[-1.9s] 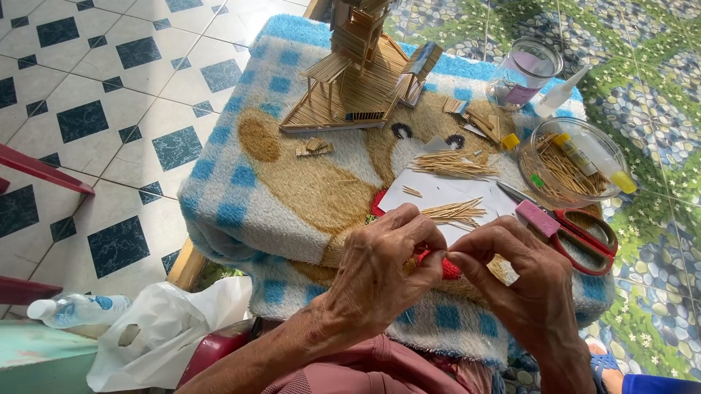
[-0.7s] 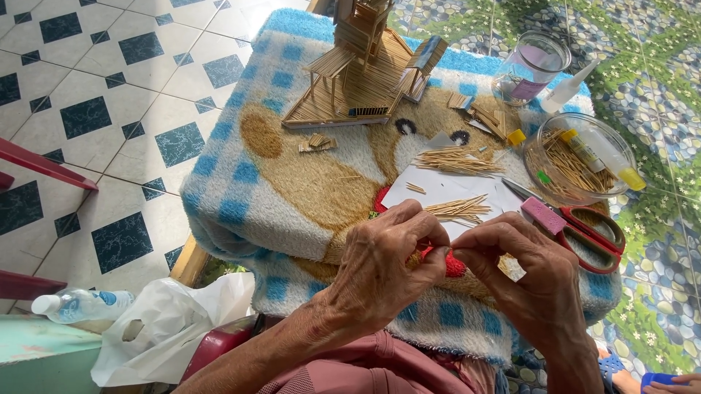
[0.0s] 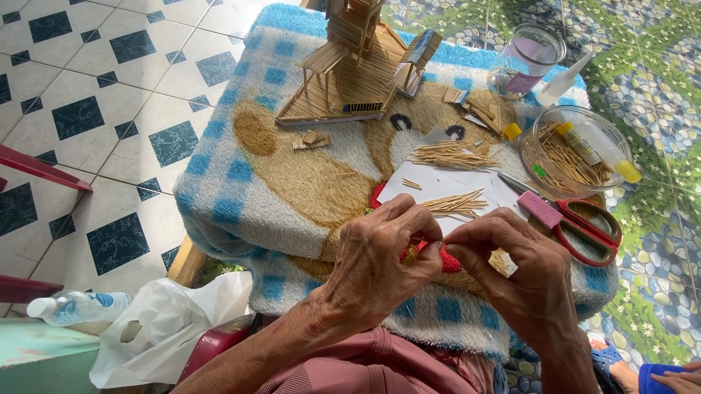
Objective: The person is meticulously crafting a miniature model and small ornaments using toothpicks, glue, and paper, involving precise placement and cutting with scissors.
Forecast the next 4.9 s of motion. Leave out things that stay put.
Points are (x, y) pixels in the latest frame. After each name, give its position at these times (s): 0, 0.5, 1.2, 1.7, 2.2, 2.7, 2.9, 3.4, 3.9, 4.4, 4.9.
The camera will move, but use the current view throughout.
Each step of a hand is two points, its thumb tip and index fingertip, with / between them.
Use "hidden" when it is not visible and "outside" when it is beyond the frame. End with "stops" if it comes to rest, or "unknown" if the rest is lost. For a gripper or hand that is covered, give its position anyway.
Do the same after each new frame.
small bunch of short toothpick pieces: (441, 242) (437, 241) (464, 260) (457, 234) (456, 243) (461, 250) (456, 243) (453, 234) (455, 234) (452, 226) (465, 245)
left hand: (424, 238)/(430, 239) (421, 237)/(426, 238) (456, 259)/(453, 260) (452, 246)/(449, 244) (453, 237)/(438, 246) (452, 251)/(451, 248) (454, 244)/(448, 243) (453, 240)/(449, 239) (458, 241)/(454, 235) (440, 221)/(438, 217) (463, 253)/(460, 252)
right hand: (447, 249)/(451, 244) (444, 246)/(448, 247) (476, 267)/(474, 267) (477, 242)/(467, 231) (476, 248)/(469, 238) (475, 255)/(496, 235) (466, 253)/(467, 234) (460, 240)/(464, 236) (468, 235)/(463, 230) (470, 234)/(455, 224) (467, 241)/(480, 231)

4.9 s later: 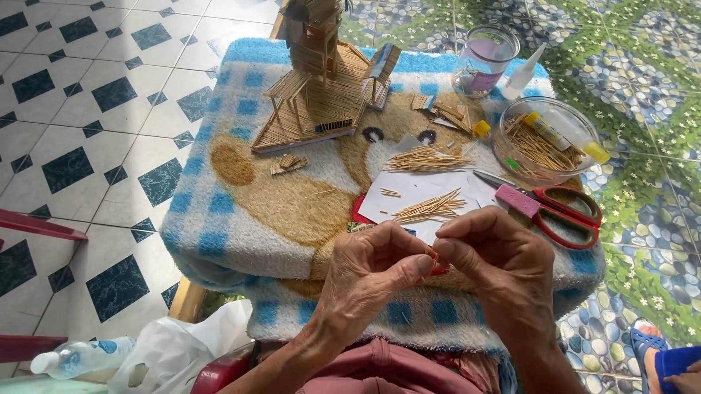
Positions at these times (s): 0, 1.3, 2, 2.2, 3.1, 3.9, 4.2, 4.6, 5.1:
small bunch of short toothpick pieces: (433, 253) (429, 256) (426, 254) (422, 247) (415, 243) (410, 234) (409, 230) (410, 234) (419, 242)
left hand: (431, 261)/(429, 260) (429, 263)/(423, 264) (427, 265)/(425, 264) (421, 256)/(416, 256) (414, 250)/(412, 245) (410, 243)/(409, 241) (403, 237)/(401, 237) (410, 241)/(412, 238) (414, 263)/(403, 269)
right hand: (434, 248)/(446, 236) (438, 241)/(429, 224) (430, 249)/(429, 237) (436, 244)/(430, 221) (408, 287)/(410, 221) (402, 286)/(415, 201) (408, 255)/(405, 248) (414, 252)/(413, 249) (422, 269)/(440, 273)

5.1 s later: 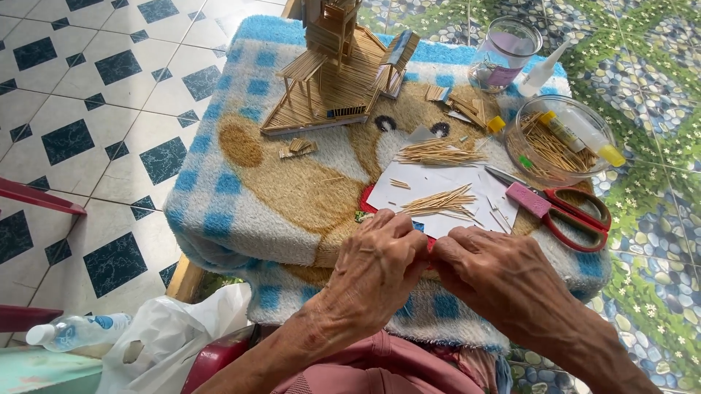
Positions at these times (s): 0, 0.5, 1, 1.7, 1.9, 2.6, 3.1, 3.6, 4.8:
red-handled scissors: (554, 208) (554, 208) (554, 208) (555, 209) (595, 216) (494, 282) (484, 284) (517, 273) (578, 214)
small bunch of short toothpick pieces: (435, 234) (444, 242) (438, 245) (438, 245) (441, 242) (449, 253) (451, 261) (455, 256) (451, 248)
left hand: (426, 256)/(414, 261) (439, 251)/(441, 248) (445, 250)/(437, 256) (436, 250)/(434, 249) (437, 251)/(438, 246) (447, 261)/(445, 251) (449, 265)/(449, 259) (453, 263)/(452, 258) (451, 254)/(447, 253)
right hand: (434, 263)/(451, 268) (459, 245)/(450, 237) (440, 249)/(447, 247) (577, 231)/(577, 212) (616, 248)/(621, 227) (479, 324)/(499, 264) (460, 322)/(491, 273) (493, 295)/(523, 274) (517, 223)/(529, 190)

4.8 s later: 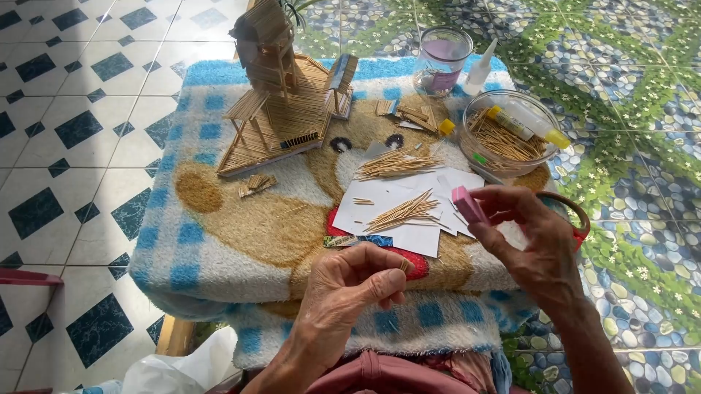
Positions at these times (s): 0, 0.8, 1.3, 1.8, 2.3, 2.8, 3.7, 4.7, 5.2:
pink rectangular block: (469, 207) (450, 243) (444, 241) (440, 252) (441, 248) (422, 238) (371, 307) (375, 303) (375, 299)
small bunch of short toothpick pieces: (405, 266) (411, 275) (412, 278) (410, 279) (409, 273) (371, 247) (364, 204) stops
left hand: (404, 273)/(404, 271) (410, 287)/(406, 283) (406, 288)/(409, 283) (409, 290)/(401, 288) (402, 279)/(406, 280) (361, 256)/(365, 252) (361, 200)/(358, 202) (361, 210)/(356, 195) (356, 195)/(352, 196)
right hand: (471, 226)/(476, 193) (456, 256)/(451, 229) (449, 257)/(448, 228) (442, 267)/(444, 238) (447, 263)/(446, 230) (426, 250)/(425, 226) (372, 317)/(364, 297) (377, 314)/(372, 291) (377, 311)/(373, 290)

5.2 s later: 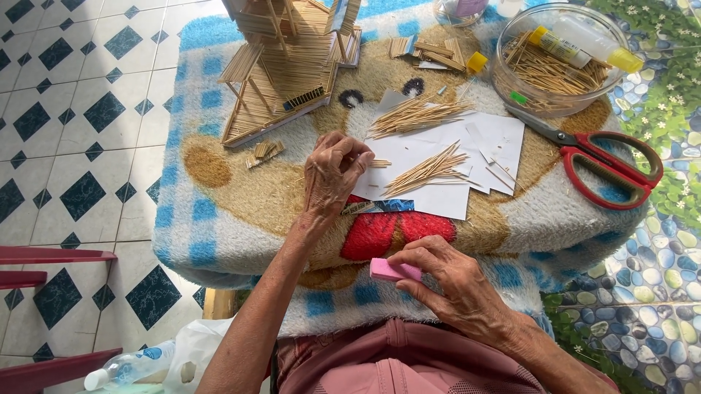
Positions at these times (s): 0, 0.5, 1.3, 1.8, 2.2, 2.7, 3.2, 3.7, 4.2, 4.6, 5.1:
pink rectangular block: (395, 269) (531, 154) stops
single long toothpick: hidden hidden hidden hidden (497, 200) (485, 221) (455, 225) (468, 211) (403, 268) (343, 280) (335, 286)
left hand: (370, 154)/(366, 156) (355, 137)/(357, 145) (355, 136)/(355, 148) (353, 137)/(357, 147) (353, 137)/(357, 147) (351, 136)/(356, 147) (353, 137)/(358, 147) (387, 177)/(391, 171) (393, 262)/(392, 257) (334, 261)/(339, 259) (332, 266)/(336, 267)
right hand: (397, 283)/(391, 260) (524, 165)/(538, 151) (521, 176)/(528, 185) (527, 185)/(535, 192) (502, 199)/(505, 197) (492, 228)/(481, 185) (485, 212)/(485, 207) (500, 217)/(502, 215) (412, 270)/(416, 274) (398, 175)/(397, 172) (375, 167)/(378, 167)

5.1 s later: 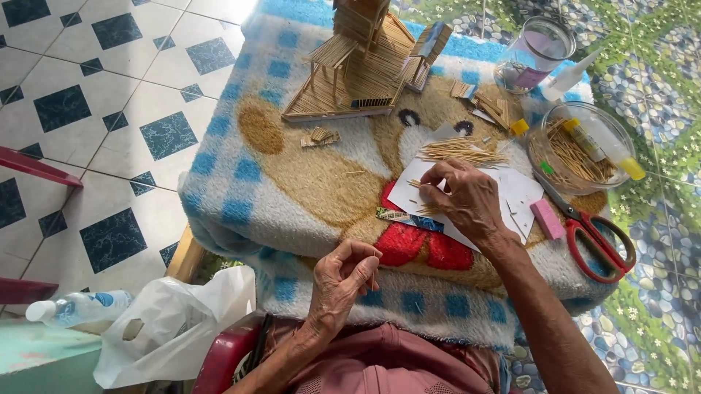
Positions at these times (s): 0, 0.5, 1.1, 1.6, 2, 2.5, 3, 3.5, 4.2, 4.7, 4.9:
single long toothpick: (373, 277) (366, 268) (353, 258) (353, 259) (351, 258) (355, 257) (355, 258) (356, 257) (357, 270) (375, 268) (376, 274)
short toothpick piece: (353, 173) (353, 173) (353, 173) (353, 173) (364, 167) (423, 175) (420, 179) (419, 180) hidden hidden hidden
left hand: (376, 258)/(378, 260) (366, 252)/(368, 254) (354, 238)/(355, 239) (355, 241)/(355, 242) (353, 239)/(355, 243) (358, 240)/(358, 241) (357, 239)/(356, 242) (357, 239)/(357, 242) (367, 244)/(366, 248) (372, 255)/(372, 254) (374, 257)/(375, 258)
right hand: (428, 183)/(429, 184) (423, 181)/(427, 180) (366, 161)/(367, 160) (360, 168)/(361, 166) (367, 168)/(365, 166) (425, 179)/(424, 176) (432, 179)/(428, 177) (432, 178)/(432, 176) (419, 233)/(421, 233) (388, 269)/(385, 270) (384, 271)/(381, 274)

